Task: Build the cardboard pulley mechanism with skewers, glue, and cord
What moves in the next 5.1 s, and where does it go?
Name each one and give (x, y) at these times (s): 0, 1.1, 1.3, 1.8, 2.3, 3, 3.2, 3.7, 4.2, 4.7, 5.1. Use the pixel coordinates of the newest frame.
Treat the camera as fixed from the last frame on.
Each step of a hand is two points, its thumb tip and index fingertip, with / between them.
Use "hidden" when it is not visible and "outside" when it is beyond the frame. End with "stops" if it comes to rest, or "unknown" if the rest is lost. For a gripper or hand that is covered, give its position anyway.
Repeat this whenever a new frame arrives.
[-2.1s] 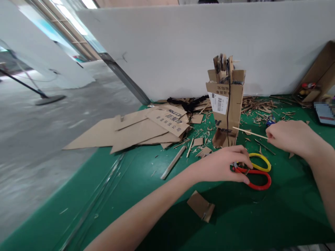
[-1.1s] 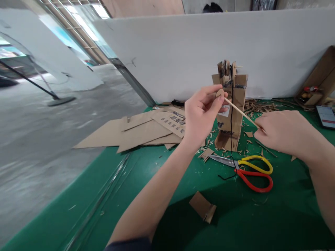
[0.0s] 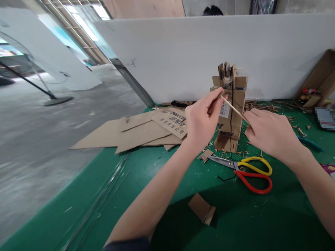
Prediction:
wooden skewer with cardboard wheel: (241, 115) (237, 113) (245, 130) (237, 124) (234, 119) (231, 114) (236, 112) (237, 107) (241, 103) (243, 101) (245, 94)
small cardboard disc: (220, 96) hidden hidden hidden (234, 120) (233, 122) (237, 118) (240, 117) (244, 111) (245, 108) (247, 107)
left hand: (219, 101)/(223, 89) (226, 107)/(237, 97) (227, 109)/(240, 98) (227, 110)/(236, 101) (226, 110)/(239, 102) (225, 108)/(238, 100) (230, 113)/(244, 104) (231, 115)/(246, 106) (253, 150)/(251, 105) (251, 149)/(256, 101) (257, 161)/(262, 108)
right hand: (252, 125)/(248, 126) (236, 115)/(232, 123) (233, 113)/(232, 125) (231, 118)/(232, 121) (232, 122)/(231, 130) (231, 125)/(231, 127) (237, 119)/(231, 123) (233, 121)/(236, 125) (238, 113)/(241, 108) (240, 110)/(243, 99) (242, 112)/(243, 96)

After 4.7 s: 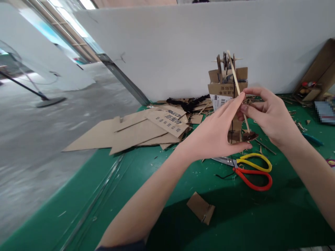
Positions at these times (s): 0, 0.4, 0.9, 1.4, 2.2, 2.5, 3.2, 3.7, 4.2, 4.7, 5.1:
wooden skewer with cardboard wheel: (240, 96) (242, 87) (225, 104) (224, 110) (215, 112) (214, 112) (193, 93) (197, 97) (199, 99) (197, 96) (202, 95)
small cardboard disc: (243, 103) (244, 102) (233, 118) (229, 128) (223, 147) (219, 147) (213, 126) (217, 125) (216, 127) (214, 125) (213, 132)
left hand: (250, 146)/(254, 94) (256, 160)/(261, 101) (221, 89)/(217, 80) (225, 93)/(225, 100) (216, 92)/(222, 94) (215, 92)/(221, 93) (186, 74)/(192, 77) (192, 77)/(195, 84) (193, 79)/(196, 86) (193, 78)/(198, 82) (201, 81)/(209, 83)
right hand: (237, 105)/(240, 94) (239, 106)/(240, 89) (232, 121)/(226, 102) (226, 135)/(215, 132) (224, 152)/(223, 162) (224, 157)/(218, 163) (221, 151)/(215, 134) (220, 145)/(216, 131) (218, 148)/(217, 133) (234, 137)/(230, 112) (288, 133)/(287, 131)

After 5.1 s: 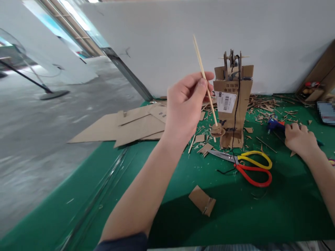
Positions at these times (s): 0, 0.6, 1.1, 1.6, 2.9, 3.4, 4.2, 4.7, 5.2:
wooden skewer with cardboard wheel: (208, 91) (216, 98) (216, 100) (217, 110) (219, 115) stops
small cardboard disc: (217, 128) (223, 133) (223, 132) (226, 135) (225, 140) stops
blue hot glue gun: (277, 126) (271, 124) (272, 140) (271, 148) (265, 153) stops
left hand: (207, 78)/(215, 79) (219, 87)/(223, 90) (219, 89)/(217, 94) (218, 94)/(217, 101) (220, 97)/(220, 105) (221, 95)/(220, 103) (219, 95)/(220, 103) stops
right hand: (289, 133)/(288, 130) (271, 130)/(275, 118) (262, 147)/(257, 154) (255, 157)/(254, 159) (251, 166)/(256, 165) (251, 166)/(255, 165) (254, 166)/(255, 165) (252, 166)/(256, 167) (253, 165)/(254, 165)

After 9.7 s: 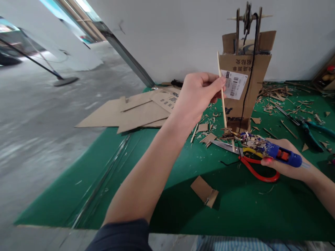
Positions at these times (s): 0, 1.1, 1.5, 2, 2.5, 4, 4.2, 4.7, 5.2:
wooden skewer with cardboard wheel: (223, 100) (223, 101) (224, 101) (225, 100) (225, 99) (240, 92) (245, 101) (249, 110) (246, 111)
small cardboard disc: (227, 130) (226, 131) (227, 131) (230, 130) (230, 130) (238, 134) (242, 141) (247, 143) (246, 143)
blue hot glue gun: (274, 151) (269, 152) (272, 152) (273, 153) (272, 152) (292, 123) stops
left hand: (225, 79)/(225, 88) (225, 82)/(225, 91) (226, 81)/(225, 90) (226, 81)/(225, 90) (227, 81)/(225, 90) (252, 88)/(238, 94) (256, 94)/(243, 101) (259, 100)/(247, 107) (255, 99)/(246, 107)
right hand: (256, 162)/(266, 161) (252, 163)/(265, 161) (254, 162)/(264, 160) (255, 163)/(268, 161) (255, 162)/(268, 161) (261, 148)/(263, 124) (247, 155)/(242, 142) (249, 151)/(242, 148) (248, 154)/(242, 148)

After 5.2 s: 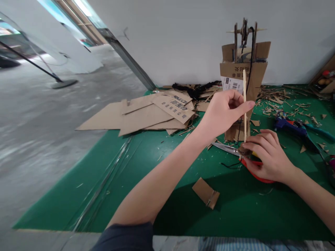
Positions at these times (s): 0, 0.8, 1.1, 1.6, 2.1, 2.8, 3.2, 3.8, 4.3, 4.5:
wooden skewer with cardboard wheel: (245, 114) (244, 115) (244, 114) (243, 113) (242, 113) (242, 117) (243, 116) (258, 114) (275, 125) (279, 126)
small cardboard disc: (245, 144) (246, 146) (245, 146) (245, 145) (244, 145) (243, 147) (240, 148) (238, 143) hidden hidden
left hand: (253, 103)/(244, 110) (250, 100)/(243, 110) (249, 100)/(245, 109) (248, 98)/(245, 109) (246, 98)/(245, 109) (244, 97)/(249, 105) (246, 99)/(253, 105) (267, 110)/(273, 117) (278, 130)/(285, 142) (278, 132)/(286, 144)
right hand: (247, 155)/(241, 149) (244, 163)/(244, 150) (245, 164)/(243, 151) (245, 165)/(243, 151) (245, 166)/(242, 149) (246, 165)/(241, 150) (246, 167)/(241, 152) (246, 163)/(240, 145) (245, 161)/(242, 141) (245, 160)/(243, 142)

